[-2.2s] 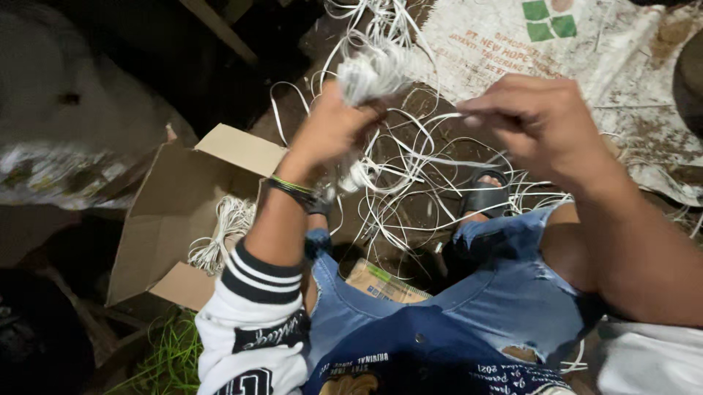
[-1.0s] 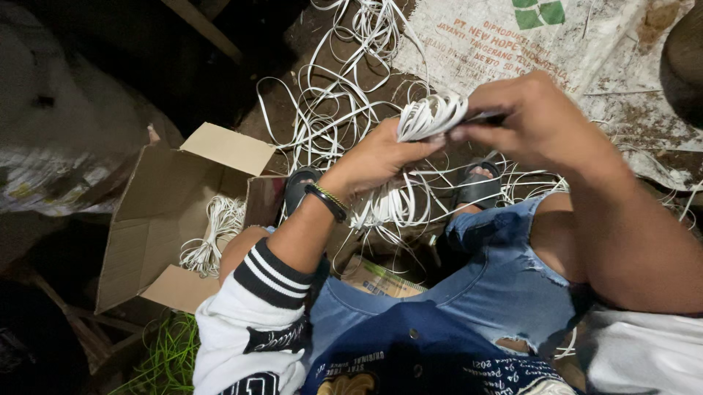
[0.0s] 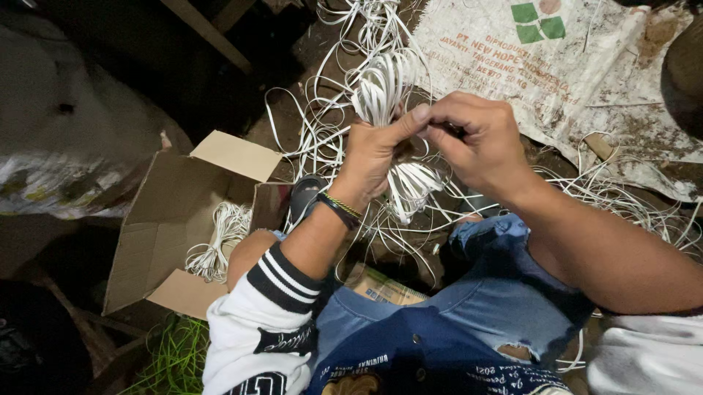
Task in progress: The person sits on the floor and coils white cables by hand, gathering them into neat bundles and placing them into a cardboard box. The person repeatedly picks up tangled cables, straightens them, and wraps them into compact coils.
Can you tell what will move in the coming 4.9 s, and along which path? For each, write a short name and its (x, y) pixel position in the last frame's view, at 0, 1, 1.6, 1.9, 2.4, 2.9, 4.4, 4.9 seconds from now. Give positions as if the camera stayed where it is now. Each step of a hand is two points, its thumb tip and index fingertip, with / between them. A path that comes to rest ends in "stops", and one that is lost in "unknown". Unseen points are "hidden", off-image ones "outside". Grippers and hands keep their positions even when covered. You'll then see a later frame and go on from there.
coiled white cable bundle: (390, 121) (236, 107) (405, 138) (408, 144) (380, 136) (379, 122) (287, 79) (406, 147)
left hand: (421, 108)/(417, 117) (183, 40)/(209, 75) (426, 136)/(431, 131) (436, 154)/(438, 141) (382, 114)/(395, 117) (408, 100)/(400, 95) (312, 76)/(318, 59) (432, 135)/(446, 143)
right hand: (426, 128)/(419, 118) (460, 137)/(447, 130) (440, 144)/(438, 131) (450, 123)/(445, 106) (496, 79)/(495, 68) (438, 129)/(433, 119) (508, 127)/(495, 114) (443, 145)/(438, 133)

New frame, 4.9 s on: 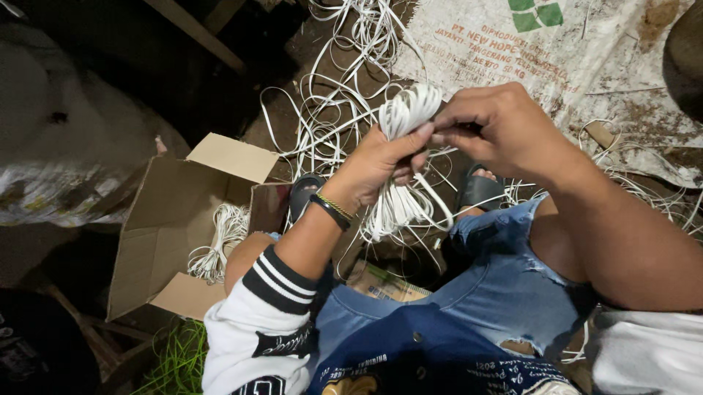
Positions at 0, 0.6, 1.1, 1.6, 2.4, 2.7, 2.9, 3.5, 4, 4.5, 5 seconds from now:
coiled white cable bundle: (403, 143) (367, 122) (366, 116) (371, 113) (221, 79) (369, 115) (394, 132) (399, 140) (352, 114) (373, 119) (383, 120)
left hand: (429, 129)/(444, 137) (373, 97)/(389, 94) (389, 88)/(383, 95) (393, 87)/(391, 94) (235, 55)/(235, 66) (389, 112)/(396, 94) (419, 123)/(426, 127) (424, 135)/(428, 121) (359, 85)/(362, 99) (403, 102)/(394, 108) (418, 117)/(406, 102)
right hand: (441, 139)/(435, 127) (541, 49)/(542, 39) (443, 106)/(439, 100) (408, 145)/(403, 135) (490, 104)/(483, 92) (441, 123)/(432, 113) (433, 120)/(429, 112) (470, 76)/(469, 66) (497, 67)/(494, 57) (412, 127)/(415, 125) (417, 113)/(411, 105)

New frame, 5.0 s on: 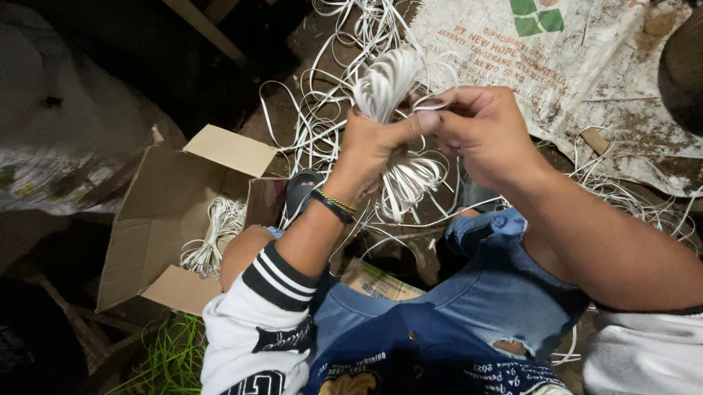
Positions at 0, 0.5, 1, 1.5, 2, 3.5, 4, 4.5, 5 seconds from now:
coiled white cable bundle: (393, 121) (392, 124) (371, 119) (287, 103) (402, 118) (385, 117) (378, 114) (274, 100) (356, 103)
left hand: (429, 119)/(417, 104) (415, 94)/(419, 100) (370, 77)/(385, 69) (256, 28)/(268, 61) (418, 116)/(422, 115) (407, 93)/(410, 104) (388, 74)/(400, 90) (235, 16)/(256, 51) (392, 98)/(390, 96)
right hand: (428, 116)/(422, 107) (423, 113)/(417, 110) (406, 137)/(399, 126) (450, 169)/(432, 154) (433, 144)/(424, 128) (410, 128)/(408, 121) (403, 133)/(398, 117) (438, 149)/(422, 136) (456, 125)/(439, 113)

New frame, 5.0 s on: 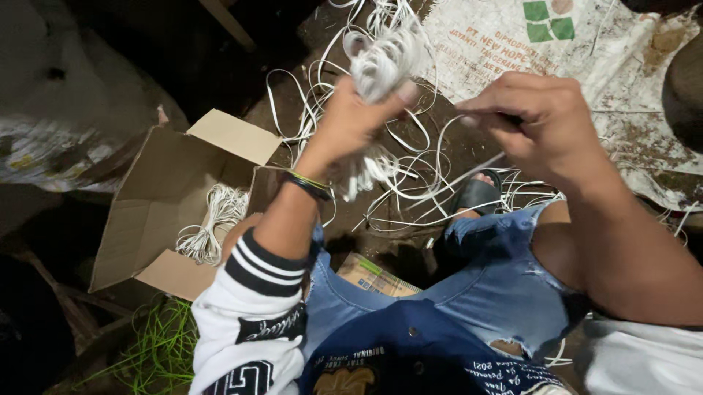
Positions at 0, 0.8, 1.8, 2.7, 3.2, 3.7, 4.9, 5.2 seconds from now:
coiled white cable bundle: (377, 93) (429, 128) (400, 105) (341, 82) (360, 70) (265, 81) (353, 49) (317, 43)
left hand: (414, 92)/(411, 89) (451, 128)/(457, 118) (431, 89)/(423, 97) (348, 40)/(354, 50) (375, 97)/(372, 75) outside (370, 69)/(380, 58) (327, 44)/(331, 39)
right hand: (477, 124)/(462, 110) (483, 96)/(485, 89) (434, 131)/(432, 117) (468, 149)/(448, 136) (519, 107)/(517, 98) (540, 85)/(539, 76) (410, 176)/(403, 85) (392, 134)/(388, 97)

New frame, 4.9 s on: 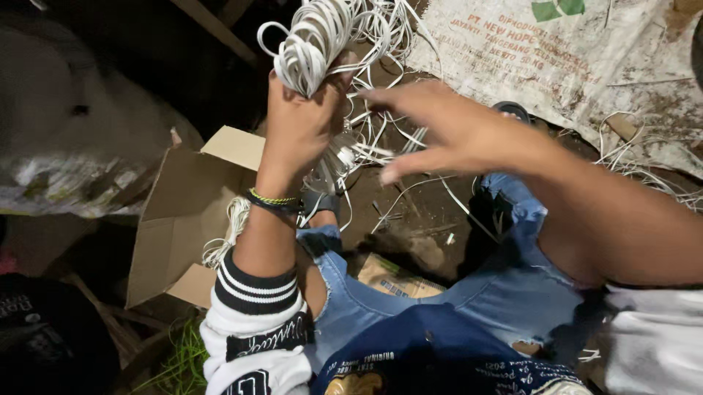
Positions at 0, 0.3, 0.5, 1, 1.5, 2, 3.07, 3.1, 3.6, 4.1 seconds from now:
coiled white cable bundle: (319, 66) (283, 65) (233, 80) (370, 104) (362, 92) (394, 127) (380, 102) (379, 102) (364, 105) (354, 107)
left hand: (338, 82)/(347, 70) (293, 64)/(296, 59) (229, 35)/(238, 68) (392, 110)/(400, 97) (385, 101)/(396, 91) (417, 130)/(426, 113) (396, 82)/(403, 89) (396, 81)/(403, 89) (382, 72)/(382, 82) (353, 65)/(364, 77)
right hand: (391, 180)/(370, 93) (368, 142)/(360, 106) (413, 120)/(404, 110) (417, 140)/(405, 131) (442, 137)/(426, 130) (455, 116)/(455, 103) (412, 102)/(407, 89) (412, 103)/(407, 89) (403, 129)/(392, 109) (401, 138)/(384, 124)

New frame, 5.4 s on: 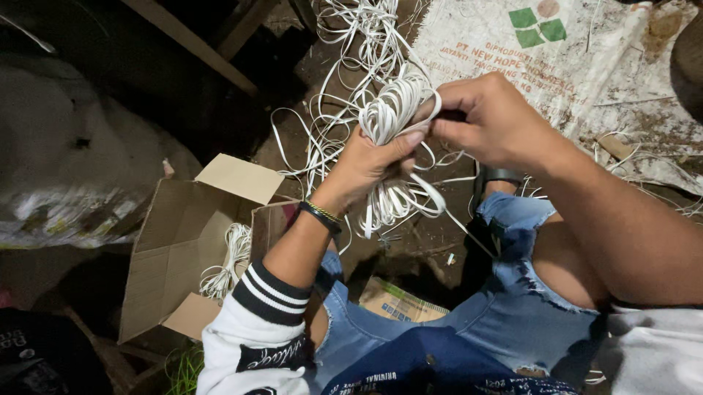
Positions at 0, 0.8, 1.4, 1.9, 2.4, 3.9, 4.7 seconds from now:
coiled white cable bundle: (393, 134) (357, 120) (333, 116) (243, 86) (392, 116) (373, 110) (281, 89)
left hand: (418, 141)/(421, 131) (369, 93)/(369, 91) (325, 73)/(337, 95) (256, 61)/(255, 70) (416, 112)/(419, 113) (379, 76)/(386, 87) (276, 50)/(279, 70)
right hand: (427, 129)/(416, 124) (437, 95)/(432, 90) (404, 144)/(382, 127) (490, 96)/(478, 85) (440, 109)/(428, 102) (399, 136)/(390, 123) (427, 133)/(420, 128)

